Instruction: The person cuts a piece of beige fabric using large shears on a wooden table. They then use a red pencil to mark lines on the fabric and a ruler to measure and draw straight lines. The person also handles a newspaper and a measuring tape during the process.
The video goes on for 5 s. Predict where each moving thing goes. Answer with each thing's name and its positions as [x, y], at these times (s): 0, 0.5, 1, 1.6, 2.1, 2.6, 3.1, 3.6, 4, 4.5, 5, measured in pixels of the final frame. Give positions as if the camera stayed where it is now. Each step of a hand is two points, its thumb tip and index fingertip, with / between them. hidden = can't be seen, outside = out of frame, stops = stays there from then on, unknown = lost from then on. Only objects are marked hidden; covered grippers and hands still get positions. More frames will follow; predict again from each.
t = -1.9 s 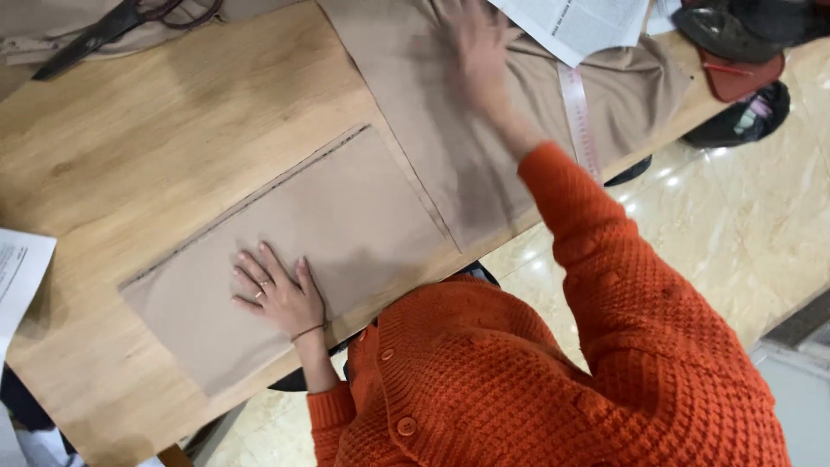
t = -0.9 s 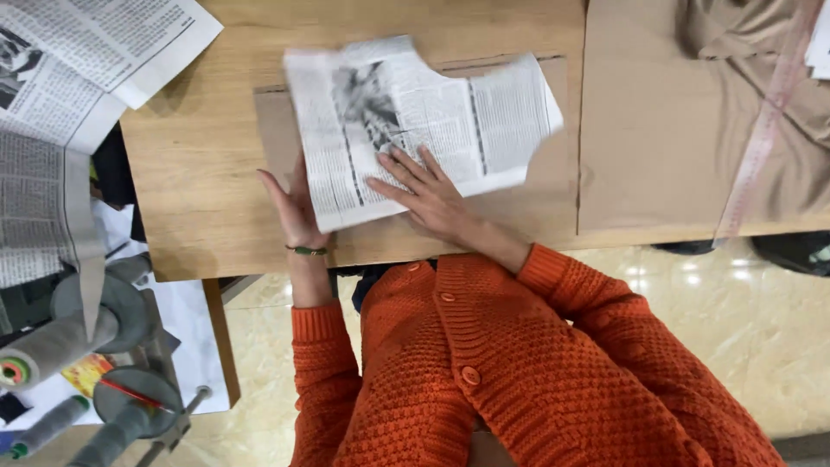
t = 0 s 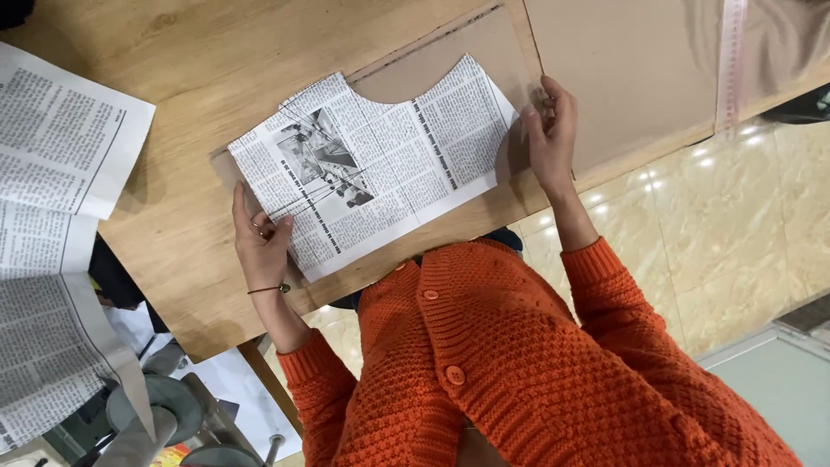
newspaper pattern piece: [372, 166] [376, 160] [383, 160] [372, 142] [115, 187] [143, 185] stops
small folded beige fabric rectangle: [415, 74] [411, 75] [418, 68] [404, 51] [274, 99] [252, 99] stops
large beige fabric: [661, 71] [661, 71] [661, 71] [661, 71] [661, 71] [661, 71] [682, 33] [634, 16] [583, 33] [639, 25] outside
clear ruler with red markings: [730, 65] [730, 65] [730, 65] [730, 65] [730, 65] [730, 65] outside outside outside stops
left hand: [290, 217]/[239, 184] [286, 206]/[238, 191] [301, 215]/[279, 224] [253, 209]/[244, 208] [77, 293]/outside [405, 170]/[369, 132] [569, 61]/[546, 60] [545, 107]/[529, 119] [540, 178]/[526, 180] [498, 62]/[481, 37] [321, 21]/outside
right hand: [530, 108]/[546, 80] [521, 107]/[527, 84] [511, 107]/[525, 100] [488, 98]/[495, 77] [249, 51]/[268, 46] [651, 87]/[690, 52] [808, 26]/outside unknown

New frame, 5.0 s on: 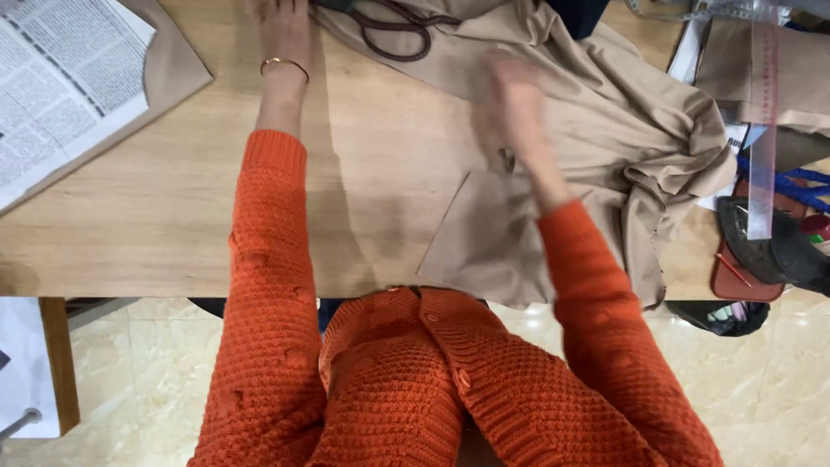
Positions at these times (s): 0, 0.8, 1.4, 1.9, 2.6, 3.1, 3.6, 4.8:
large beige fabric: [590, 162] [590, 162] [569, 112] [553, 117] [512, 140] [422, 65] [408, 67] [440, 128]
large dark shears: [379, 21] [356, 121] outside outside hidden hidden hidden hidden
left hand: [289, 28]/outside [313, 148]/[310, 127] [267, 13]/[245, 18] outside/[240, 12] [166, 108]/[145, 95] outside [134, 39]/[127, 36] [293, 70]/[273, 34]
right hand: [500, 85]/[495, 54] [410, 113]/[395, 83] outside outside [533, 168]/[543, 134] unknown

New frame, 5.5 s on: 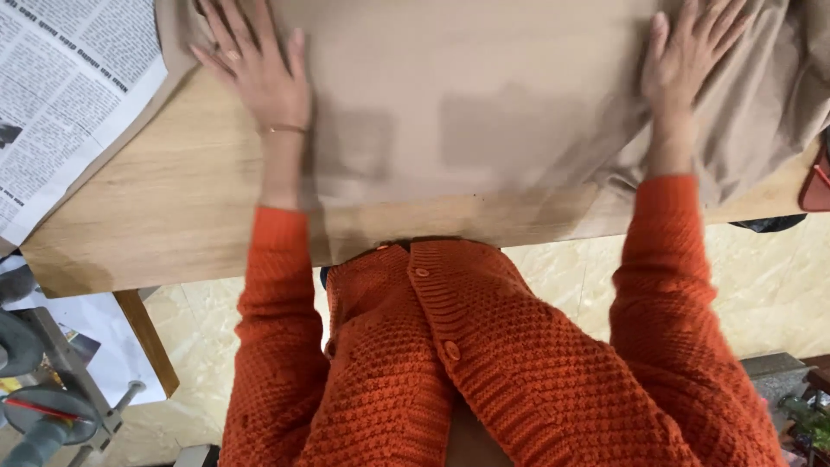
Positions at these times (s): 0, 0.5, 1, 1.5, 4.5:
large beige fabric: [519, 91] [528, 100] [528, 100] [514, 117] [562, 98]
left hand: [313, 36]/outside [335, 107]/[296, 66] [374, 130]/[343, 85] [356, 125]/[319, 85] [340, 91]/[296, 57]
right hand: [650, 16]/outside [559, 79]/[592, 36] [527, 106]/[554, 61] [603, 188]/[611, 175] outside

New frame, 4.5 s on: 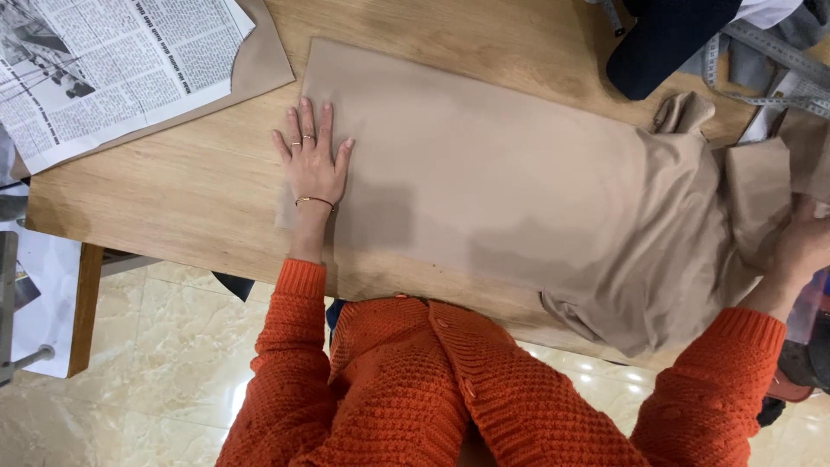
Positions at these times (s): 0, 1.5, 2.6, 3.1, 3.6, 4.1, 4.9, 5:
clear ruler with red markings: [807, 305] [482, 231] [491, 238] [490, 248] [489, 250] [486, 249] [484, 261] [483, 262]
left hand: [351, 139]/[327, 105] [398, 244]/[408, 207] [405, 267]/[427, 247] stops
right hand: [808, 191]/[802, 217] [473, 328]/[459, 337] [477, 317]/[463, 330] stops

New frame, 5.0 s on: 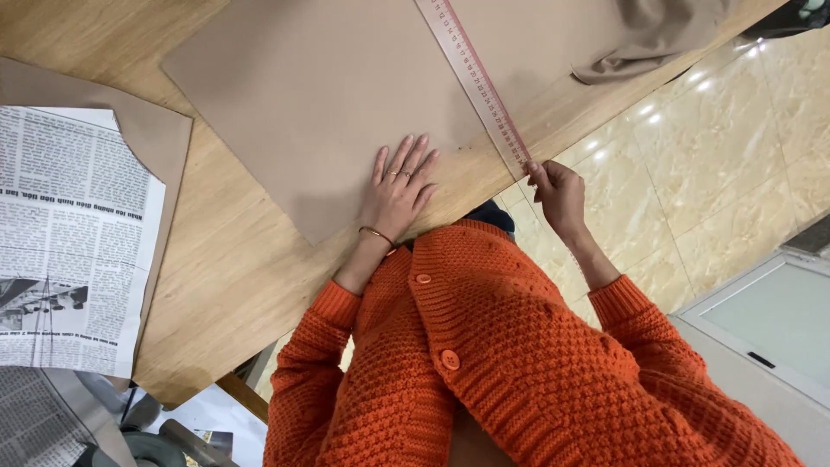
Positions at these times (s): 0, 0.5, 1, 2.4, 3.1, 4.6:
clear ruler with red markings: [493, 114] [495, 113] [497, 115] [537, 28] outside [387, 127]
right hand: [528, 162]/[526, 183] [529, 163]/[528, 184] [530, 165]/[529, 184] [579, 126]/[589, 135] outside/[511, 4] outside

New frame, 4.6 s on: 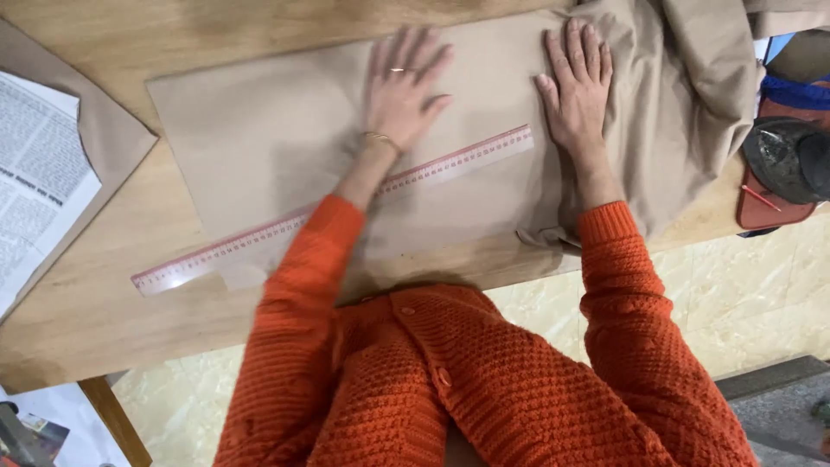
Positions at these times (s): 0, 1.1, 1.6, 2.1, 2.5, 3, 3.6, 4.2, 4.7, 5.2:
large beige fabric: [480, 136] [480, 136] [480, 136] [480, 136] [439, 145] [420, 166] [396, 179] [380, 204] [380, 204] [395, 226]
clear ruler with red markings: [340, 208] [330, 207] [420, 74] hidden hidden hidden hidden hidden hidden hidden
left hand: [449, 101]/[447, 47] [347, 144]/[316, 104] [281, 230]/[236, 209] [232, 229]/[175, 227] [222, 269]/[216, 270] [214, 244]/[212, 266] [224, 248]/[218, 265] [301, 185]/[285, 168] [289, 221]/[284, 204] [288, 275]/[286, 272]
right hand: [537, 77]/[549, 34] [386, 209]/[389, 169] [445, 82]/[463, 80] unknown

